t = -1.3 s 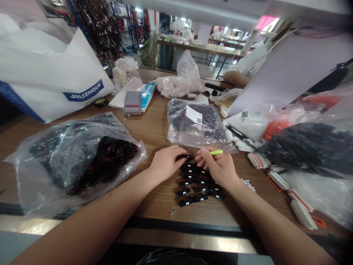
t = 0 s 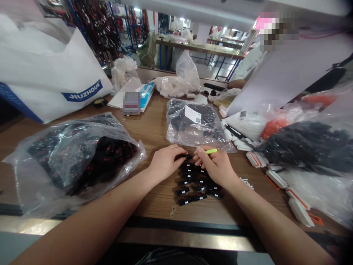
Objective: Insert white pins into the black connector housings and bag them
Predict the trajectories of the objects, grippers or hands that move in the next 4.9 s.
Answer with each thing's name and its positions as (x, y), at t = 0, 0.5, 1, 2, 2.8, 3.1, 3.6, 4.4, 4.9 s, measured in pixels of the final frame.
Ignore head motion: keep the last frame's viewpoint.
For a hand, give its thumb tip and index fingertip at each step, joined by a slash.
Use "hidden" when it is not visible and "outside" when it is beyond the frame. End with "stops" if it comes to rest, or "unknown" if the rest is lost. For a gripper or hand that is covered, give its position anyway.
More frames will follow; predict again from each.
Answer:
green-handled pick tool: (208, 152) (223, 151) (218, 156) (214, 157) (213, 157) (211, 156) (212, 156) (209, 157) (222, 155)
black connector housing: (187, 165) (187, 165) (186, 165) (185, 161) (185, 161) (185, 161) (185, 161) (185, 161) (184, 158)
left hand: (209, 155)/(212, 154) (206, 151)/(207, 148) (207, 165)/(212, 163) (207, 161)/(212, 158) (206, 161)/(212, 158) (206, 161)/(212, 158) (207, 161)/(212, 158) (206, 161)/(212, 158) (206, 159)/(211, 154)
right hand: (224, 147)/(221, 154) (238, 144)/(233, 148) (232, 150)/(231, 162) (228, 151)/(223, 158) (228, 150)/(223, 158) (224, 149)/(221, 159) (226, 149)/(222, 156) (223, 150)/(219, 159) (235, 146)/(228, 153)

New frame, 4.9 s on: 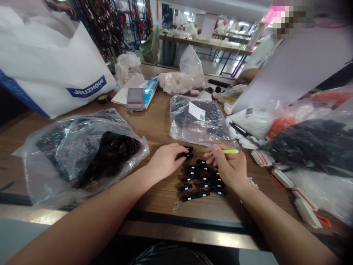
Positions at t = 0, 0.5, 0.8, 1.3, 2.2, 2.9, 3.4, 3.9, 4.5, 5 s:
green-handled pick tool: (226, 152) (221, 154) (216, 155) (217, 156) (213, 158) (215, 157) (216, 157) (210, 160) (221, 156) (215, 157)
black connector housing: (190, 167) (191, 166) (188, 165) (185, 162) (185, 162) (185, 162) (185, 162) (185, 162) (187, 159) (187, 159)
left hand: (209, 156)/(215, 151) (214, 164)/(216, 165) (211, 165)/(215, 164) (209, 163)/(213, 162) (209, 163)/(215, 161) (209, 163)/(214, 162) (209, 163)/(214, 162) (208, 163)/(214, 162) (207, 169)/(208, 170) (206, 170)/(209, 170)
right hand: (240, 143)/(233, 150) (236, 148)/(235, 162) (232, 149)/(231, 163) (231, 149)/(226, 159) (227, 152)/(223, 161) (229, 150)/(224, 160) (229, 150)/(224, 160) (223, 155)/(221, 164) (234, 151)/(235, 165) (228, 152)/(226, 164)

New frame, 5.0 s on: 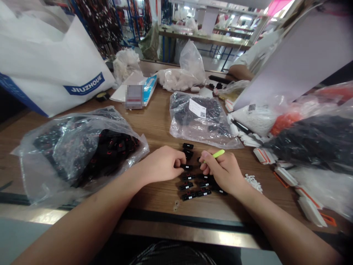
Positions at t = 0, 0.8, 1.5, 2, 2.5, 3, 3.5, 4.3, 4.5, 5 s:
green-handled pick tool: (216, 155) (217, 157) (216, 157) (215, 159) (211, 161) (226, 154) (212, 161) (219, 159) stops
black connector housing: (186, 167) (186, 164) (185, 165) (185, 165) (186, 164) (185, 157) stops
black connector housing: (188, 178) (188, 178) (188, 178) (188, 178) (188, 178) (188, 178) (187, 178) (187, 169) stops
left hand: (206, 169)/(210, 168) (208, 166)/(209, 166) (207, 165)/(208, 167) (207, 165)/(209, 167) (206, 164)/(210, 166) (209, 171)/(204, 168) (205, 180)/(207, 176) (212, 172)/(214, 169) stops
right hand: (230, 150)/(227, 162) (230, 151)/(226, 162) (229, 151)/(225, 162) (228, 152)/(224, 163) (225, 155)/(222, 165) (237, 149)/(234, 163) (227, 158)/(231, 175) (233, 153)/(228, 164) (231, 154)/(227, 166) (230, 155)/(226, 166)

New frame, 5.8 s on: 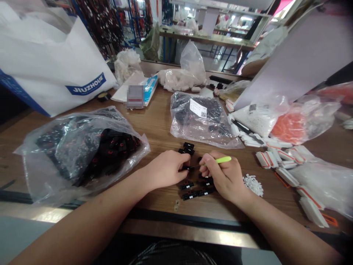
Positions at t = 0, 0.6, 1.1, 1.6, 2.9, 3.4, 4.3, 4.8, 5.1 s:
green-handled pick tool: (220, 160) (217, 162) (212, 160) (234, 156) (216, 166) (210, 170) (214, 170) (212, 171) (207, 177)
black connector housing: (188, 168) (187, 168) (187, 168) (187, 161) (183, 163) stops
black connector housing: (187, 185) (187, 185) (187, 185) (187, 185) (183, 178) stops
left hand: (212, 170)/(213, 169) (212, 170)/(212, 169) (212, 170)/(211, 170) (210, 172)/(208, 167) (207, 178)/(213, 176) (207, 178)/(213, 175) (207, 177)/(211, 178) (207, 177)/(211, 178) (206, 178)/(207, 180)
right hand: (231, 155)/(226, 166) (229, 155)/(225, 166) (225, 155)/(223, 167) (246, 146)/(237, 159) (227, 161)/(224, 174) (223, 165)/(221, 177) (226, 164)/(223, 175) (224, 166)/(222, 177) (220, 171)/(223, 186)

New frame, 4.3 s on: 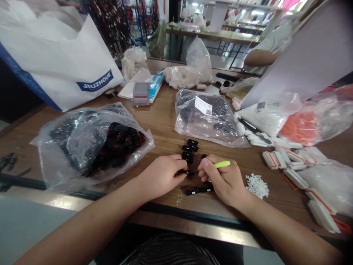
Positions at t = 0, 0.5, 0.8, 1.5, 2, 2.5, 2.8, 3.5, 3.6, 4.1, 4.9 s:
green-handled pick tool: (218, 166) (216, 167) (211, 172) (243, 162) (225, 167) (216, 171) (214, 172) (215, 172) (215, 172) (209, 176) (287, 199)
black connector housing: (186, 172) (187, 172) (186, 172) (186, 164) stops
black connector housing: (191, 192) (191, 192) (191, 192) (191, 192) (186, 179) (185, 178) (185, 178) (185, 178) (185, 178) (185, 177) (180, 171)
left hand: (211, 172)/(214, 174) (211, 172)/(215, 174) (210, 173)/(211, 175) (219, 203)/(213, 187) (206, 179)/(203, 183) (207, 178)/(202, 181) (207, 178)/(202, 182) (207, 178)/(204, 182) (207, 178)/(203, 182) (207, 178)/(202, 182) (233, 200)/(234, 191)
right hand: (230, 160)/(226, 171) (228, 162)/(226, 172) (224, 166)/(226, 181) (253, 151)/(241, 161) (236, 161)/(233, 175) (228, 166)/(227, 179) (226, 169)/(227, 183) unknown

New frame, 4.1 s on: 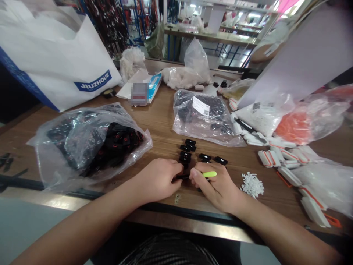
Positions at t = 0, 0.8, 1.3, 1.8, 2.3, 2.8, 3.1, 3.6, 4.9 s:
green-handled pick tool: (207, 174) (281, 195) (248, 194) (247, 200) (250, 202) (243, 204) (253, 208) (249, 208) (239, 210)
black connector housing: (203, 187) (202, 186) (202, 199) (203, 197) (205, 197) (204, 197) (204, 197) (205, 198) (197, 196)
left hand: (205, 177)/(200, 181) (230, 197)/(231, 189) (228, 201)/(233, 200) (228, 201)/(233, 200) (227, 200)/(233, 199) (228, 200)/(233, 200) (228, 201)/(233, 200) (227, 201)/(233, 199) (219, 197)/(224, 195)
right hand: (220, 169)/(222, 185) (306, 184)/(286, 194) (272, 185)/(259, 196) (268, 190)/(256, 204) (268, 191)/(256, 205) (260, 193)/(252, 206) (268, 194)/(256, 205) (264, 195)/(253, 207) (254, 198)/(245, 208)

